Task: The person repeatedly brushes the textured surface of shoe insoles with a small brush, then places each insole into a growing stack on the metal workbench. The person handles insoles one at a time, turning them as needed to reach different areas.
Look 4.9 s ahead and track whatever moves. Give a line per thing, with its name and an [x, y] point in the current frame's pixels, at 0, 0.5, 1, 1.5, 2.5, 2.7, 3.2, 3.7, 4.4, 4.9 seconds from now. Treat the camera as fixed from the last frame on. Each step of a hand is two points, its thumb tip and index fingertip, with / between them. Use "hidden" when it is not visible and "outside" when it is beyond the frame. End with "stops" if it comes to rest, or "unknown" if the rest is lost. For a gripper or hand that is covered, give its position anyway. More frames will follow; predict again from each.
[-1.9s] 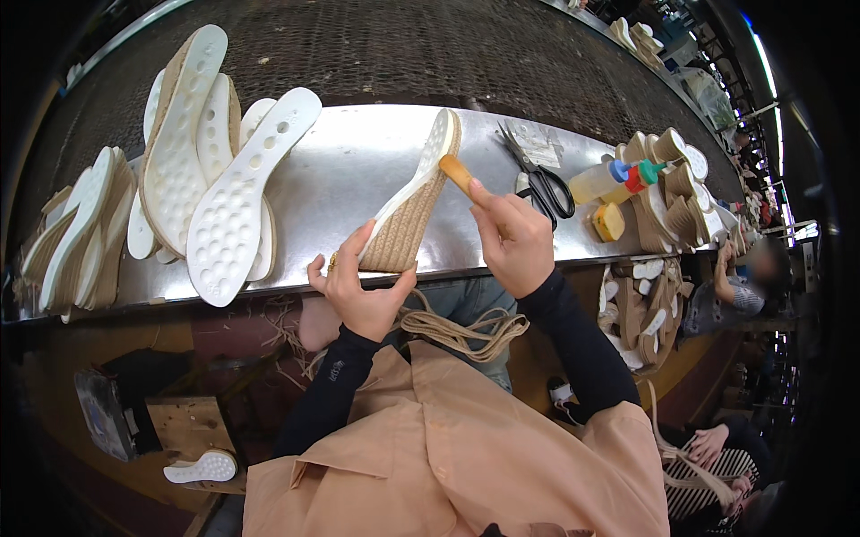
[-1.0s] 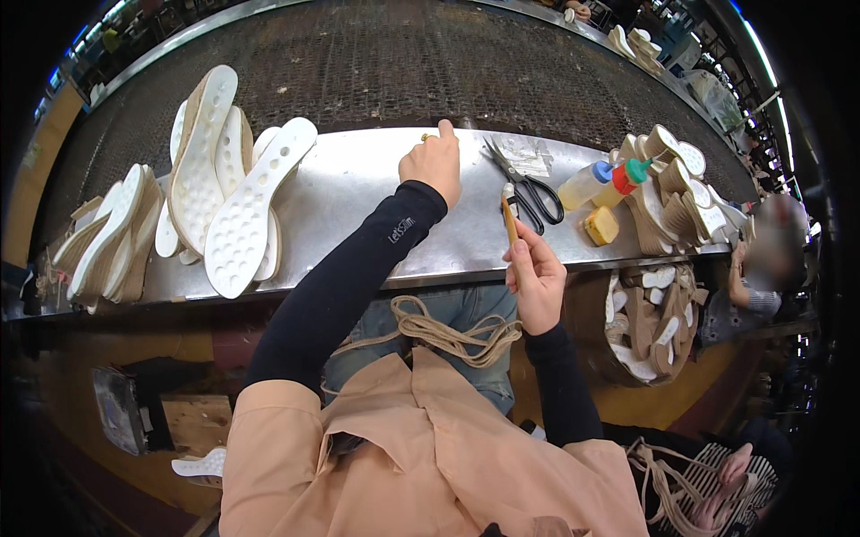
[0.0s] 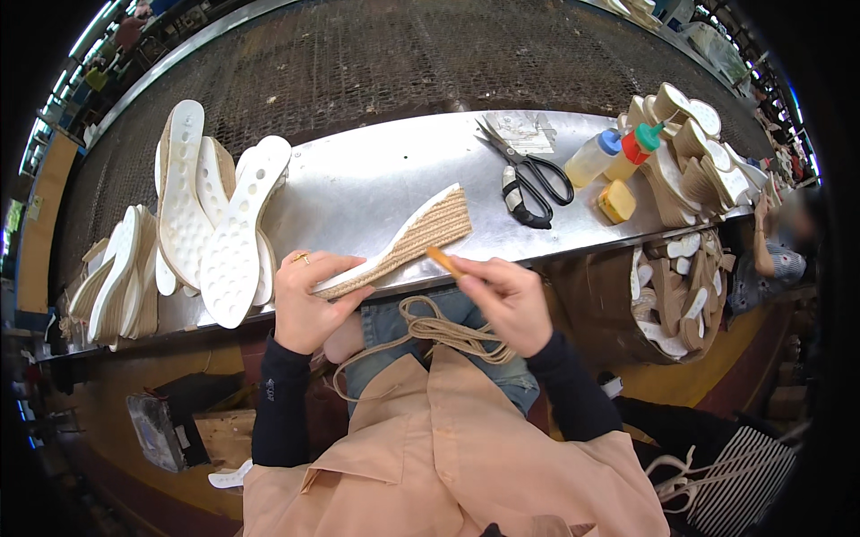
flat wooden stick tool: [446, 263] [407, 267] [414, 258] [402, 265] [422, 231] [420, 231] [438, 214] [456, 204] [460, 197] [492, 204]
left hand: [362, 289]/[356, 263] [363, 289]/[359, 266] [364, 286]/[362, 264] [363, 288]/[362, 265] [363, 287]/[359, 267] [364, 285]/[359, 268] [361, 289]/[357, 269] [362, 285]/[358, 270] [360, 289]/[357, 269] [383, 281]/[391, 226]
right hand: [467, 279]/[457, 254] [422, 281]/[412, 260] [424, 276]/[413, 259] [427, 282]/[416, 257] [444, 259]/[433, 230] [445, 265]/[427, 231] [458, 241]/[447, 215] [474, 225]/[470, 207] [480, 217]/[476, 205] [502, 217]/[496, 206]

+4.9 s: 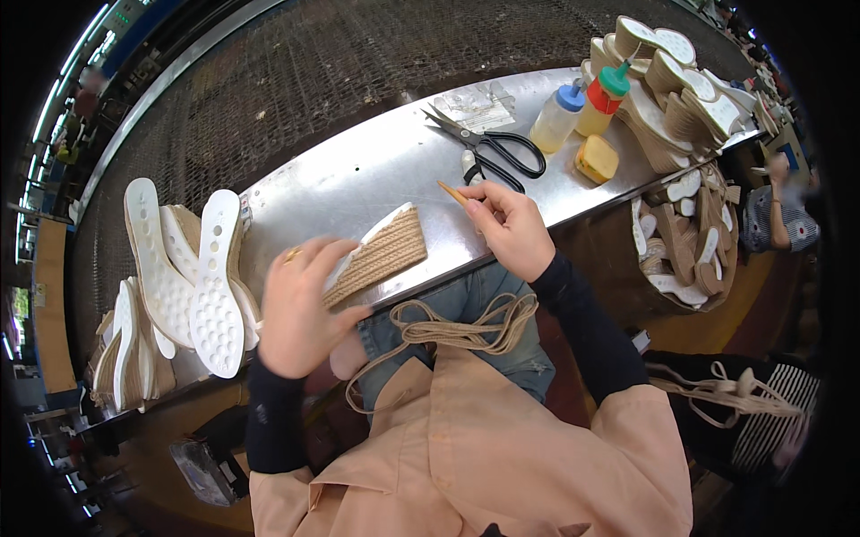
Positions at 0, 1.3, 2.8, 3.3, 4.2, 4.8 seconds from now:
flat wooden stick tool: [456, 196] [413, 211] [448, 217] [424, 217] [441, 214] [507, 216]
white jute-wrapped wedge sole: [370, 262] [384, 253] [371, 279] [376, 275] [373, 271] [398, 289]
left hand: [357, 303]/[349, 250] [408, 268]/[370, 187] [331, 342]/[323, 324] [330, 343]/[320, 334] [322, 336]/[312, 331] [347, 341]/[321, 338]
right hand: [469, 208]/[462, 196] [440, 212]/[436, 211] [452, 231]/[442, 209] [437, 233]/[427, 209] [451, 215]/[437, 210] [414, 308]/[436, 210]

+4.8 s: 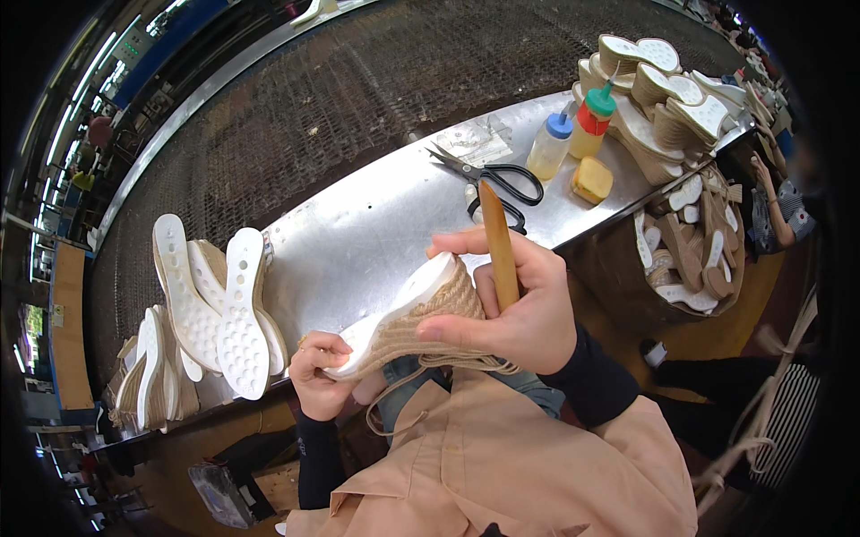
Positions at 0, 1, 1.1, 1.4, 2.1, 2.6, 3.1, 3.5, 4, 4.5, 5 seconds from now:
flat wooden stick tool: [499, 244] [393, 288] [391, 288] [387, 286] [451, 221] [445, 284] [423, 255] [450, 240] [451, 240] [487, 257] [510, 250]
white jute-wrapped wedge sole: [410, 315] [360, 301] [360, 301] [356, 299] [339, 319] [319, 364] [269, 365] [157, 435] [187, 381] [194, 390] [194, 390]
left hand: [365, 365]/[341, 362] [365, 344]/[356, 328] [365, 345]/[356, 329] [366, 337]/[357, 323] [346, 378]/[315, 380] [342, 391]/[312, 401] [315, 409]/[282, 415] [210, 452]/[195, 457] [235, 400]/[219, 388] [169, 403]/[144, 403] [169, 397]/[156, 397]
right hand: [421, 330]/[437, 243] [416, 293]/[401, 283] [414, 292]/[398, 283] [418, 291]/[412, 287] [394, 300]/[405, 242] [366, 377]/[370, 286] [380, 307]/[377, 258] [424, 265]/[427, 254] [427, 266]/[429, 254] [469, 271]/[470, 278] [490, 264]/[485, 267]

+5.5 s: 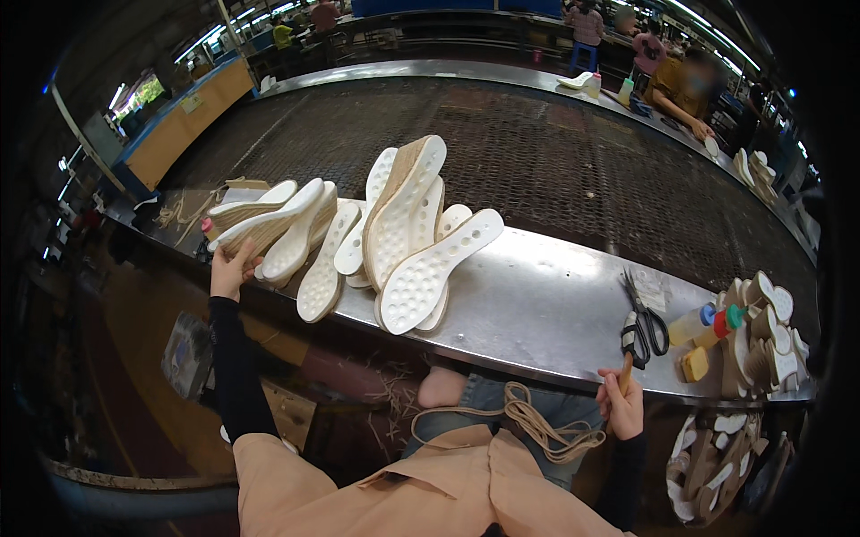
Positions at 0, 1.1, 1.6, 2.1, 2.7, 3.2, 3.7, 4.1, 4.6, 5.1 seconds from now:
flat wooden stick tool: [626, 373] [708, 367] [566, 355] [530, 333] [533, 340] [531, 341] [529, 335] [520, 330] [522, 322] [533, 311]
white jute-wrapped wedge sole: [266, 222] [549, 309] [545, 306] [544, 302] [536, 286] [537, 284] [535, 279] [536, 277] [542, 283] [543, 286]
left hand: [251, 241]/[240, 238] [510, 343]/[475, 319] [507, 351]/[485, 313] [512, 353]/[497, 323] [510, 345]/[500, 329] [524, 346]/[505, 328] [541, 335]/[498, 286] [538, 336]/[493, 286] [541, 342]/[494, 283] [533, 345]/[496, 283]
right hand: [609, 374]/[599, 374] [708, 373]/[713, 366] [565, 375]/[570, 350] [532, 355]/[534, 331] [535, 362]/[537, 337] [533, 364]/[535, 339] [542, 358]/[535, 335] [533, 355]/[523, 333] [537, 341]/[530, 324] [544, 332]/[539, 312]

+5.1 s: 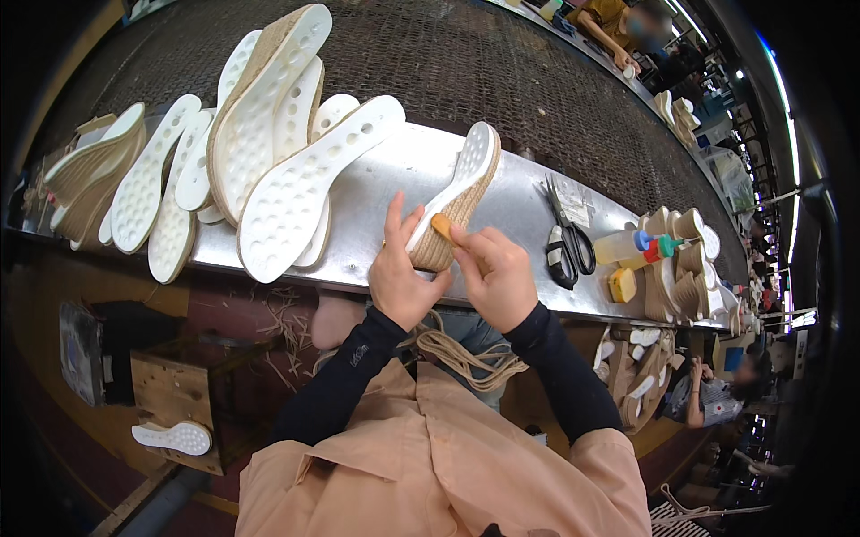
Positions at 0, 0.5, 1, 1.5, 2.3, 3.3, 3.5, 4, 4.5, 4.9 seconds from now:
flat wooden stick tool: [445, 227] [470, 211] [454, 215] [465, 202] [484, 190] [620, 285] [616, 284] [593, 260] [468, 258] [458, 259]
white jute-wrapped wedge sole: [457, 196] [454, 202] [452, 203] [452, 204] [453, 205] [420, 213] [453, 190] [449, 233] [459, 239] [462, 237]
left hand: [444, 266]/[394, 193] [441, 269]/[398, 196] [436, 269]/[402, 199] [434, 269]/[405, 201] [436, 270]/[408, 201] [485, 166]/[472, 108] [487, 145]/[494, 86] [381, 268]/[380, 243] [422, 276]/[418, 239] [422, 270]/[417, 249]
right hand: [460, 253]/[453, 229] [480, 236]/[479, 215] [465, 240]/[464, 214] [474, 235]/[472, 208] [492, 215]/[491, 189] [619, 293]/[620, 288] [618, 291]/[617, 285] [593, 278]/[595, 260] [476, 280]/[468, 256] [468, 275]/[462, 255]

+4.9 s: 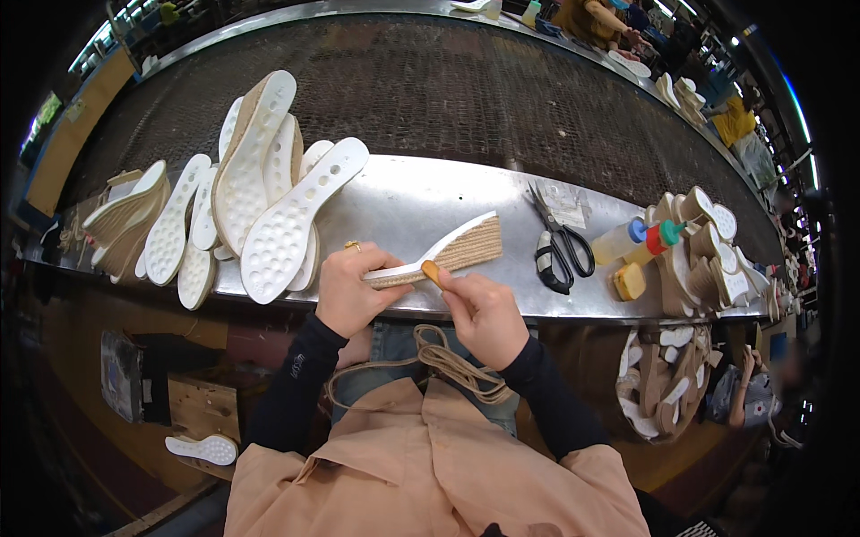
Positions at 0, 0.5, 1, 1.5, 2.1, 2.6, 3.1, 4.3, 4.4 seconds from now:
flat wooden stick tool: [434, 274] [443, 269] [514, 240] [534, 235] [536, 234] [530, 236] [531, 238] [460, 244] [456, 246]
white dimpled wedge sole: [202, 448] [202, 448] [202, 448] [202, 448] [177, 439] hidden [169, 396] [202, 410] [202, 410]
left hand: [405, 288]/[397, 269] [405, 291]/[397, 272] [395, 288]/[377, 249] [239, 425]/[258, 431] [190, 441]/[193, 435] [47, 410]/[46, 397] [182, 436]/[186, 431] [404, 294]/[396, 268] [404, 291]/[398, 270]
right hand: [444, 288]/[438, 270] [451, 290]/[448, 270] [518, 248]/[512, 231] [540, 233]/[532, 220] [542, 240]/[536, 226] [524, 250]/[529, 230] [525, 252]/[530, 231] [471, 267]/[469, 245] [470, 267]/[466, 248]

